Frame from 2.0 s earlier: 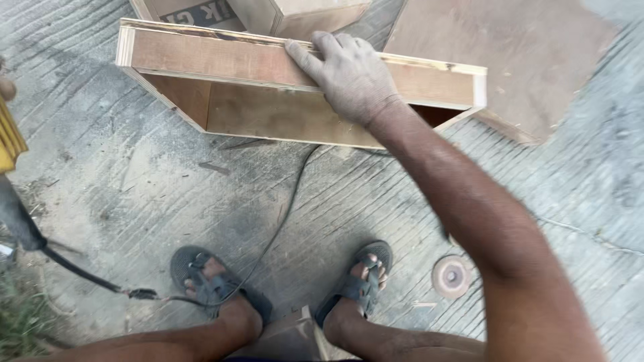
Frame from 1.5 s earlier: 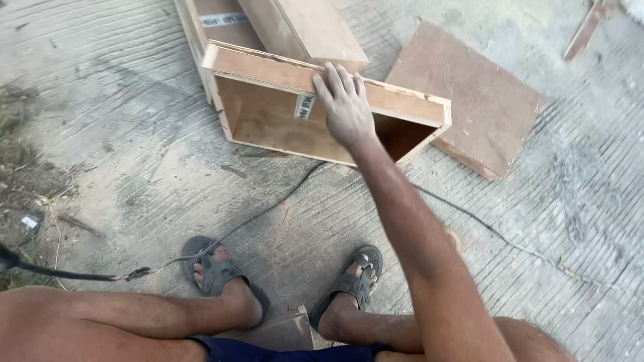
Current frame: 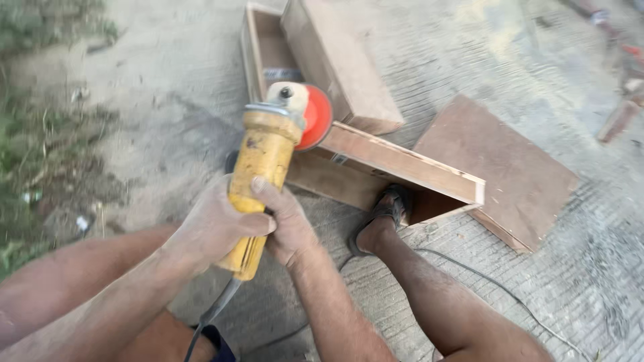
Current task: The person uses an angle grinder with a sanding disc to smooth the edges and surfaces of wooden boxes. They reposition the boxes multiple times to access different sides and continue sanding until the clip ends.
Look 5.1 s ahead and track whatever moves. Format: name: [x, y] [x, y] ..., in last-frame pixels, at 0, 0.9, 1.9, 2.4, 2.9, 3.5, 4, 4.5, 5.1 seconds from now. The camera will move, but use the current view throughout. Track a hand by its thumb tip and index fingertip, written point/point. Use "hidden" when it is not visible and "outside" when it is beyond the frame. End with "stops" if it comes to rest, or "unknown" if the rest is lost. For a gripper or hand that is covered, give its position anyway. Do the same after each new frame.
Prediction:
yellow angle grinder with red disc: [262, 171] [254, 183] [264, 172] [285, 177] [295, 176] [316, 179] [345, 184] [376, 189] [428, 205]
left hand: [270, 220]/[271, 190] [262, 224]/[251, 197] [277, 205]/[261, 185] [299, 208]/[279, 186] [311, 216]/[283, 192] [331, 218]/[303, 190] [358, 223]/[327, 192] [388, 228]/[358, 199] [439, 243]/[405, 212]
right hand: [261, 180]/[242, 176] [246, 173]/[236, 175] [262, 159]/[254, 158] [282, 166]/[269, 166] [298, 167]/[284, 170] [319, 170]/[303, 170] [348, 173]/[331, 173] [381, 181]/[362, 180] [435, 197]/[414, 193]

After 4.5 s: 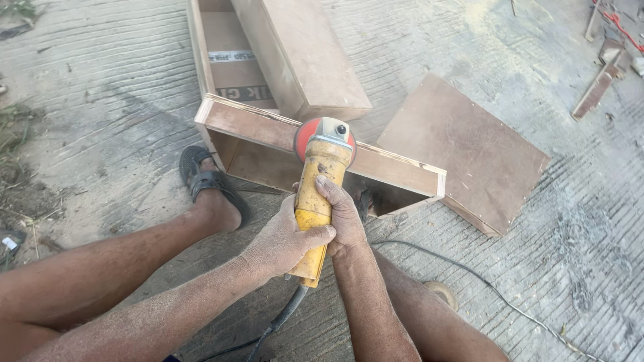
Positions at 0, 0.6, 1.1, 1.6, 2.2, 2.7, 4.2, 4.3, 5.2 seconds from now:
yellow angle grinder with red disc: [320, 189] [376, 201] [416, 206] [440, 203] [440, 198] [437, 199] [334, 164] [315, 162] [241, 164]
left hand: [332, 230]/[304, 201] [387, 241]/[356, 209] [426, 244]/[391, 210] [454, 235]/[423, 209] [453, 231]/[426, 207] [455, 229]/[432, 210] [348, 196]/[322, 174] [329, 192]/[304, 171] [255, 202]/[235, 184]
right hand: [322, 181]/[306, 181] [381, 193]/[363, 189] [426, 197]/[405, 194] [449, 190]/[427, 187] [450, 186]/[427, 184] [445, 183]/[426, 178] [339, 148]/[324, 149] [318, 146]/[303, 147] [237, 152]/[228, 153]

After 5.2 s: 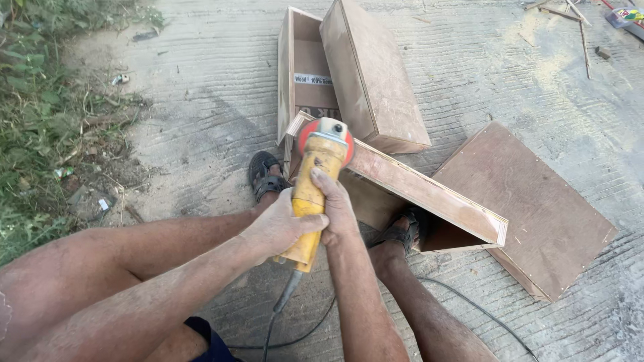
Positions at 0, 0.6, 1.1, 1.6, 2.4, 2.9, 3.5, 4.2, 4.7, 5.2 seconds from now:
yellow angle grinder with red disc: [315, 183] [386, 217] [453, 247] [404, 227] [437, 250] [454, 255] [276, 170] [425, 228] [562, 320] [559, 308]
left hand: [324, 220]/[304, 199] [397, 259]/[364, 223] [460, 294]/[422, 252] [410, 266]/[385, 234] [445, 293]/[415, 260] [463, 302]/[425, 255] [291, 200]/[288, 193] [437, 267]/[411, 237] outside/[530, 316] [556, 358]/[523, 301]
right hand: [316, 172]/[305, 170] [394, 208]/[377, 202] [463, 239]/[441, 231] [413, 217]/[394, 213] [442, 243]/[425, 238] [467, 245]/[443, 235] [278, 154]/[270, 156] [433, 213]/[414, 212] [586, 308]/[558, 291] [579, 304]/[550, 284]

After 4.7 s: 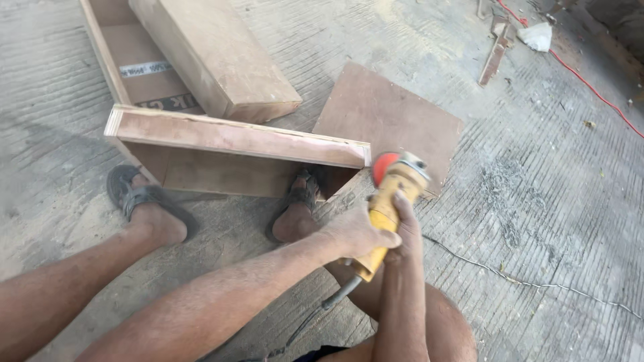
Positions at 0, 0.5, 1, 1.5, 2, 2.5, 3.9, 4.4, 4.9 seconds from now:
yellow angle grinder with red disc: [387, 208] [380, 200] [293, 176] [48, 167] [18, 157] [5, 261] outside outside outside
open plywood box: [236, 151] [236, 151] [236, 151] [236, 151] [236, 151] [242, 147] [374, 140] stops
left hand: [396, 238]/[370, 216] [381, 242]/[359, 206] [297, 214]/[274, 184] [72, 201]/[73, 190] [46, 207]/[54, 169] [16, 203]/[39, 182] [36, 204]/[34, 185] [58, 264]/[40, 259] [70, 238]/[61, 227]
right hand: [397, 192]/[383, 186] [390, 191]/[373, 183] [290, 161]/[273, 165] [38, 156]/[43, 160] [29, 178]/[46, 153] [263, 124]/[254, 123] [269, 127]/[265, 132] [267, 99]/[262, 119] [246, 99]/[280, 105]

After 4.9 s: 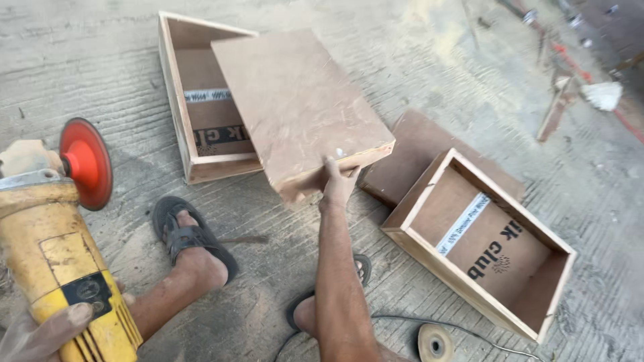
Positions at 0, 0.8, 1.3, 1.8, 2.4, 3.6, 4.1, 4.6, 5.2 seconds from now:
yellow angle grinder with red disc: [58, 261] [79, 237] [76, 199] [63, 211] [68, 248] [104, 271] [150, 275] [162, 272] [173, 271]
open plywood box: [300, 111] [321, 117] [435, 84] [391, 201] [342, 209] [338, 258] stops
left hand: [125, 294]/[120, 273] [125, 290]/[127, 256] [138, 252]/[129, 208] [121, 277]/[129, 222] [109, 312]/[116, 257] [136, 331]/[117, 274] [177, 345]/[145, 281] [180, 345]/[151, 275] [184, 349]/[160, 273]
right hand: [329, 158]/[362, 164] [399, 95]/[378, 84] outside [402, 122]/[433, 136] [232, 149]/[246, 146] [158, 282]/[134, 273] [126, 275]/[123, 259] [148, 259]/[149, 243] [163, 257]/[162, 244]

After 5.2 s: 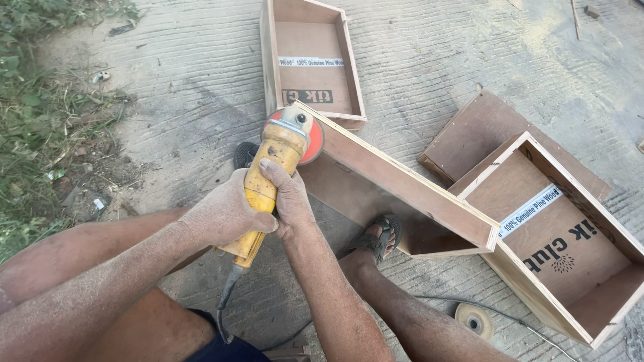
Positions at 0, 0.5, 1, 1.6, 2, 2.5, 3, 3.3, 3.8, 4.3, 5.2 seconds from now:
yellow angle grinder with red disc: [269, 178] [242, 145] [270, 165] [287, 175] [305, 178] [319, 185] [270, 166] [288, 176] [328, 193] [358, 215] [437, 254]
left hand: [273, 229]/[257, 181] [260, 198]/[255, 169] [281, 212]/[274, 188] [295, 223]/[272, 183] [308, 228]/[286, 184] [314, 237]/[292, 190] [278, 220]/[257, 179] [292, 230]/[268, 181] [328, 246]/[307, 196] [355, 269]/[334, 214] [432, 309]/[412, 243]
right hand: [266, 164]/[261, 160] [233, 132]/[228, 125] [265, 151]/[264, 146] [286, 160]/[283, 154] [304, 163]/[296, 157] [324, 171]/[314, 165] [268, 153]/[265, 149] [289, 161]/[283, 157] [331, 179]/[324, 173] [362, 204]/[354, 195] [446, 244]/[433, 232]

